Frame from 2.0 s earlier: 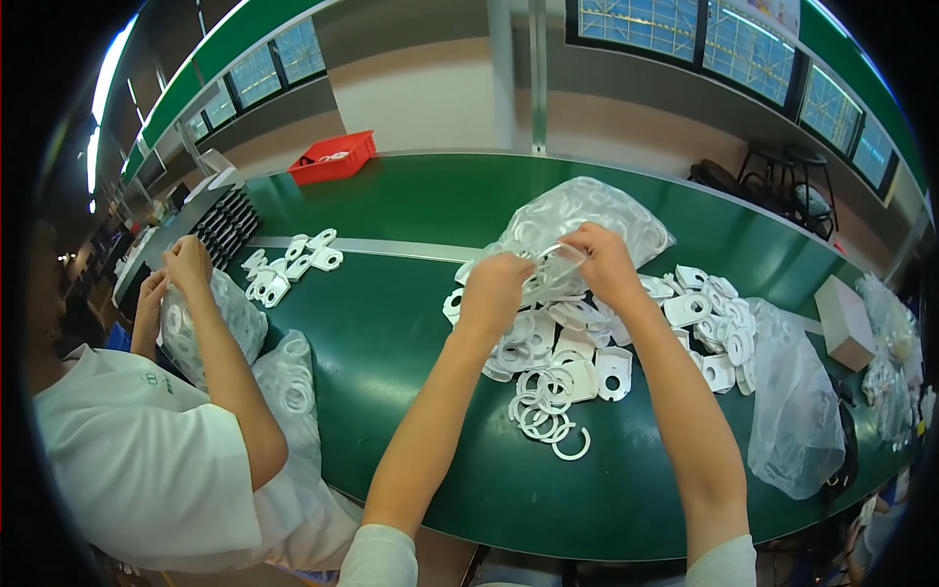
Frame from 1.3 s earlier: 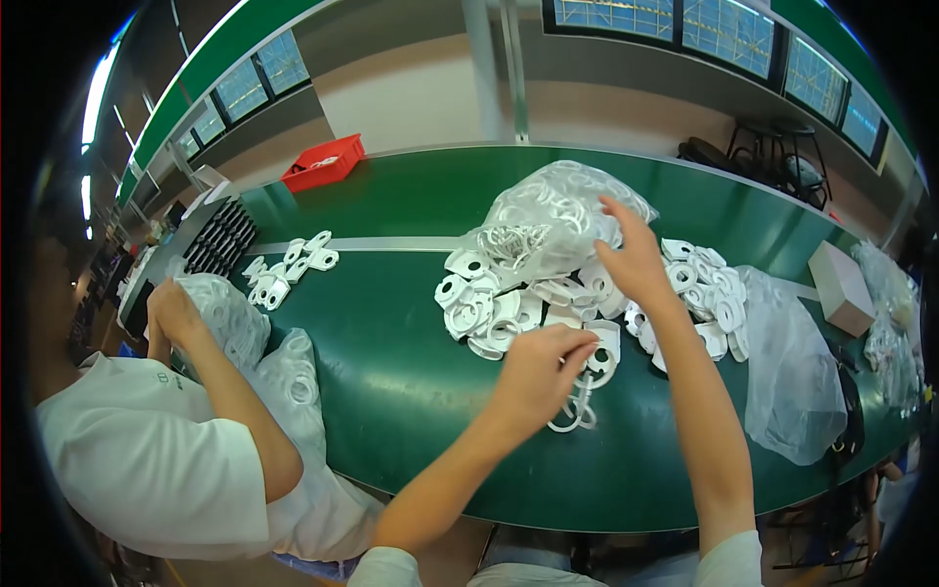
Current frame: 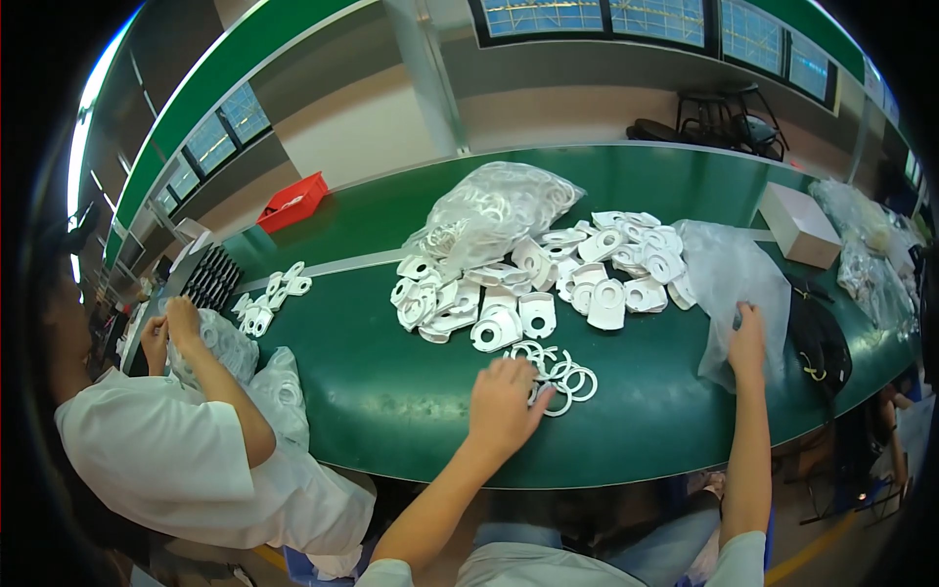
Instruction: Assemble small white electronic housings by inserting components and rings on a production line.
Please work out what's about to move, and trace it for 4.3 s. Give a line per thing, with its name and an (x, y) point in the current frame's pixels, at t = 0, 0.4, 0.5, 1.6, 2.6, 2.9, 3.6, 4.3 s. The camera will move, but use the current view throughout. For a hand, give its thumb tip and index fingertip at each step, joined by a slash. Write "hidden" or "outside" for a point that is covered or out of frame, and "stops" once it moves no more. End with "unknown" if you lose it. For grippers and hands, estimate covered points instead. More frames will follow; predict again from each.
white plastic housing: (607, 304) (599, 286) (599, 286) (626, 391) (628, 391) (634, 387) (657, 391) (634, 407)
small white round insert: hidden hidden hidden (673, 385) (628, 376) (630, 375) (628, 369) (607, 383)
left hand: (549, 391)/(538, 375) (619, 312)/(602, 279) (612, 314)/(603, 279) (620, 375)/(628, 366) (620, 378)/(628, 369) (623, 370)/(628, 354) (613, 402)/(631, 377) (595, 383)/(598, 361)
right hand: (730, 319)/(739, 303) (736, 290)/(741, 284) (747, 296)/(753, 291) (684, 377)/(678, 371) (638, 378)/(634, 367) (641, 376)/(634, 375) (628, 374)/(621, 360) (613, 384)/(618, 359)

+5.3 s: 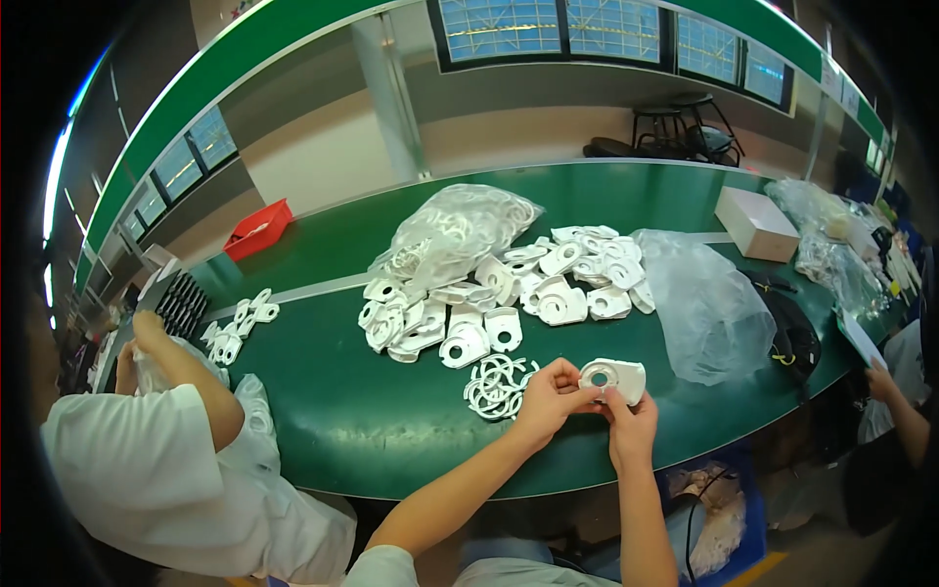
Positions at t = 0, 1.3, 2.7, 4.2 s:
bunch of white C-shaped rings: (497, 386) (535, 390) (536, 381) (536, 381)
white plastic housing: (612, 382) (612, 374) (599, 376) (587, 381)
small white round insert: (599, 379) (601, 376) (587, 375) (574, 377)
left hand: (593, 388)/(586, 380) (560, 369)/(566, 377) (557, 361)/(559, 356) (567, 375)/(566, 362)
right hand: (607, 389)/(609, 376) (632, 372)/(617, 370) (610, 378)/(606, 370) (589, 384)/(592, 370)

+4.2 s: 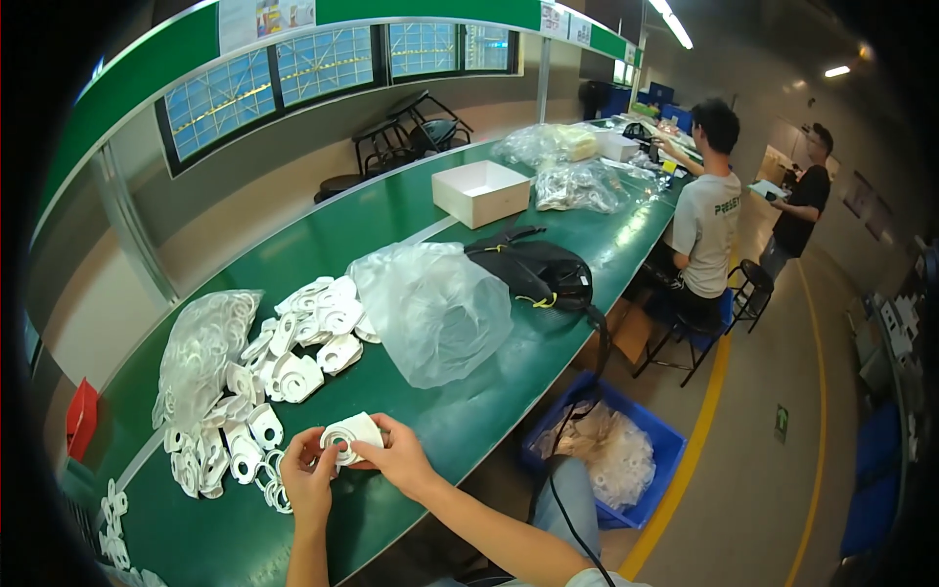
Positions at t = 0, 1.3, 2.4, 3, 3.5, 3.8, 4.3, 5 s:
white plastic housing: (352, 439) (350, 460) (362, 454) (365, 449) (364, 451) (363, 460) (366, 462) (372, 457)
small white round insert: (339, 442) (343, 448) (355, 443) (358, 439) (359, 441) (360, 443) (363, 445) (366, 449)
white C-shaped ring: (335, 439) (339, 444) (351, 440) (355, 437) (355, 438) (354, 444) (356, 443) (362, 446)
left hand: (330, 444)/(323, 432) (335, 453)/(329, 426) (341, 449)/(338, 422) (345, 450)/(344, 436) (348, 453)/(346, 441) (344, 452)/(342, 437) (344, 447)/(349, 440) (346, 451)/(347, 445)
right hand: (353, 441)/(353, 425) (349, 467)/(341, 450) (365, 459)/(354, 433) (368, 451)/(359, 428) (367, 439)/(355, 436) (363, 446)/(352, 447) (369, 443)/(360, 452) (375, 436)/(362, 442)

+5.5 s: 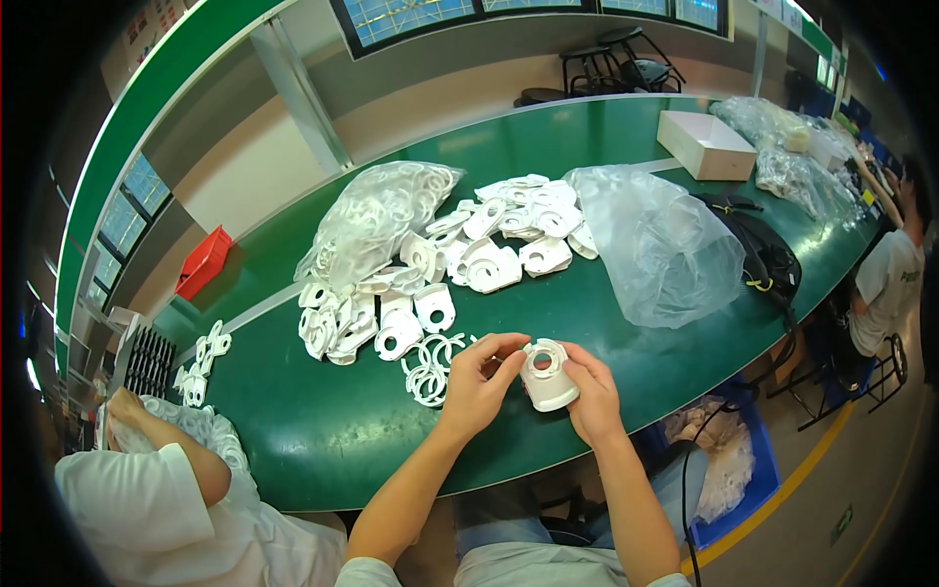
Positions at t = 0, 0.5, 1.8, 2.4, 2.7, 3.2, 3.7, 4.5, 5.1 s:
white plastic housing: (547, 374) (560, 362) (548, 365) (548, 380) (548, 381) (549, 389) (551, 376) (268, 372) hidden
small white round insert: (543, 361) hidden (546, 354) (542, 371) (543, 369) (545, 366) (547, 363) (260, 377) hidden
white C-shaped ring: (541, 357) hidden (544, 351) (542, 365) (542, 365) (544, 371) (545, 360) (258, 376) hidden
white plastic housing: (396, 336) (396, 336) (396, 336) (396, 336) (396, 336) (396, 336) (396, 336) (396, 336) (413, 316)
left hand: (520, 354)/(527, 345) (530, 378)/(536, 369) (540, 375)/(540, 361) (525, 364)/(533, 352) (528, 370)/(532, 359) (531, 377)/(529, 374) (532, 372)/(539, 350) (258, 384)/(259, 380) (419, 339)/(403, 308)
right hand: (565, 358)/(545, 347) (563, 385)/(549, 368) (551, 372)/(556, 343) (556, 367)/(547, 359) (552, 367)/(545, 365) (549, 371)/(545, 371) (571, 354)/(554, 353) (577, 357)/(566, 355) (698, 293)/(690, 287)

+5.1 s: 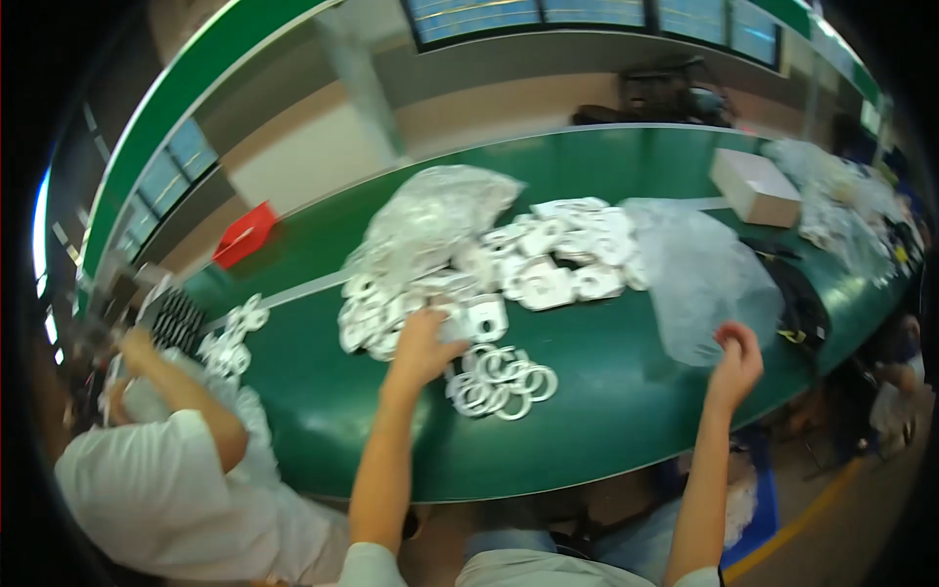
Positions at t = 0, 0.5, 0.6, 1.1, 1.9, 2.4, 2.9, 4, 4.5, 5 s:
white plastic housing: (452, 323) (468, 323) (475, 323) (490, 330) (521, 366) (523, 367) (523, 366) (533, 368) (527, 382) (570, 378)
small white round insert: hidden hidden hidden hidden (570, 373) (538, 378) (549, 376) (538, 352) (531, 367) (574, 365)
left hand: (455, 346)/(443, 314) (485, 342)/(460, 303) (493, 341)/(469, 299) (506, 352)/(479, 305) (495, 349)/(520, 347) (500, 352)/(525, 354) (503, 356)/(522, 354) (515, 397)/(530, 372) (521, 371)/(523, 354) (505, 417)/(503, 405)
right hand: (726, 333)/(719, 326) (705, 277)/(699, 268) (696, 272)/(695, 256) (698, 280)/(699, 268) (583, 366)/(570, 362) (552, 383)/(550, 371) (560, 372)/(555, 363) (552, 378)/(547, 358) (539, 375)/(534, 358) (584, 364)/(575, 352)

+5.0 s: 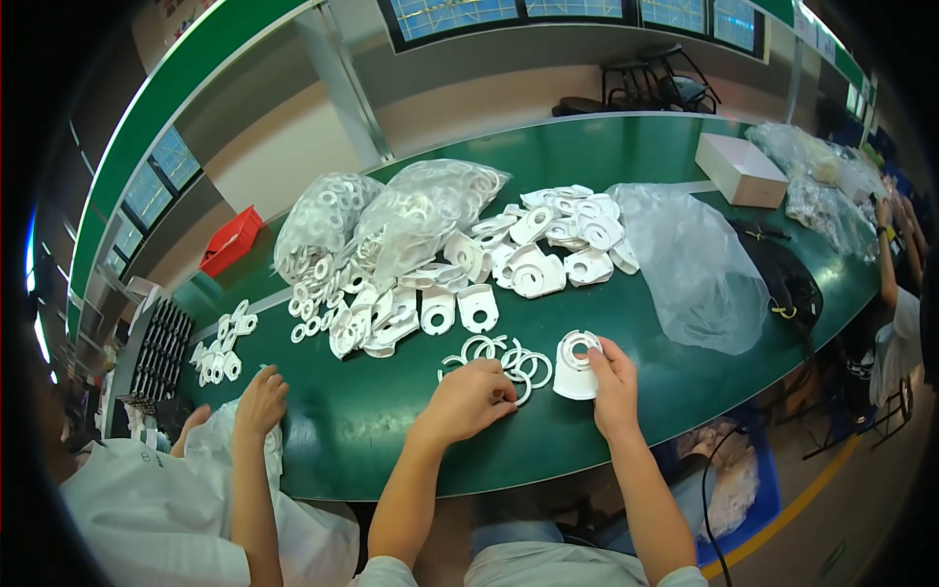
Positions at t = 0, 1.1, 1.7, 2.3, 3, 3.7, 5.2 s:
white plastic housing: (577, 364) (566, 372) (560, 376) (563, 372) (572, 370) (555, 385) (556, 405)
small white round insert: (580, 351) (565, 358) (558, 361) (564, 357) (577, 356) (553, 371) hidden
white C-shaped ring: hidden (481, 341) (553, 349) (555, 352) (547, 356) (548, 366) (546, 384)
left hand: (512, 407)/(509, 395) (469, 330)/(471, 330) (542, 383)/(551, 373) (529, 385)/(554, 368) (525, 374)/(542, 361) (535, 370)/(540, 363) (543, 384)/(548, 372)
right hand: (590, 349)/(580, 338) (583, 352)/(565, 343) (581, 353)/(559, 344) (564, 378)/(565, 333) (573, 378)/(580, 330) (555, 391)/(552, 365) (560, 375)/(552, 388)

